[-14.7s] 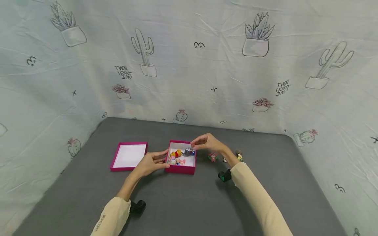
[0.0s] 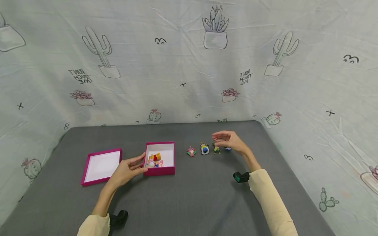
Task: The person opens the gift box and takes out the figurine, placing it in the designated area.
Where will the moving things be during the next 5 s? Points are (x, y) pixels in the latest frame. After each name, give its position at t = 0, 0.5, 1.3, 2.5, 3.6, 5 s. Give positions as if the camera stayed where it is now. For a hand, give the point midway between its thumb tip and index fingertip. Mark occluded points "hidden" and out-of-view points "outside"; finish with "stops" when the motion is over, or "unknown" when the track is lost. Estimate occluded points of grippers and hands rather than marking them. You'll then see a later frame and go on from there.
Winnie the Pooh figurine: (155, 157) (155, 157) (155, 157) (156, 158) (165, 161) (169, 162)
right hand: (213, 141) (190, 145) (158, 150) (148, 157) (159, 150) (160, 158)

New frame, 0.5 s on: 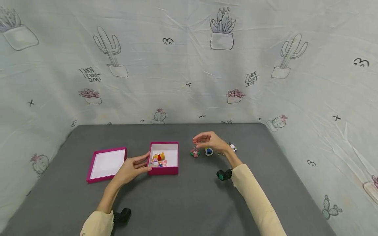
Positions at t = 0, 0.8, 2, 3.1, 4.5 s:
Winnie the Pooh figurine: (159, 157) (159, 157) (160, 157) (169, 160) (173, 161)
right hand: (194, 145) (162, 149) (152, 156) (163, 149) (164, 157)

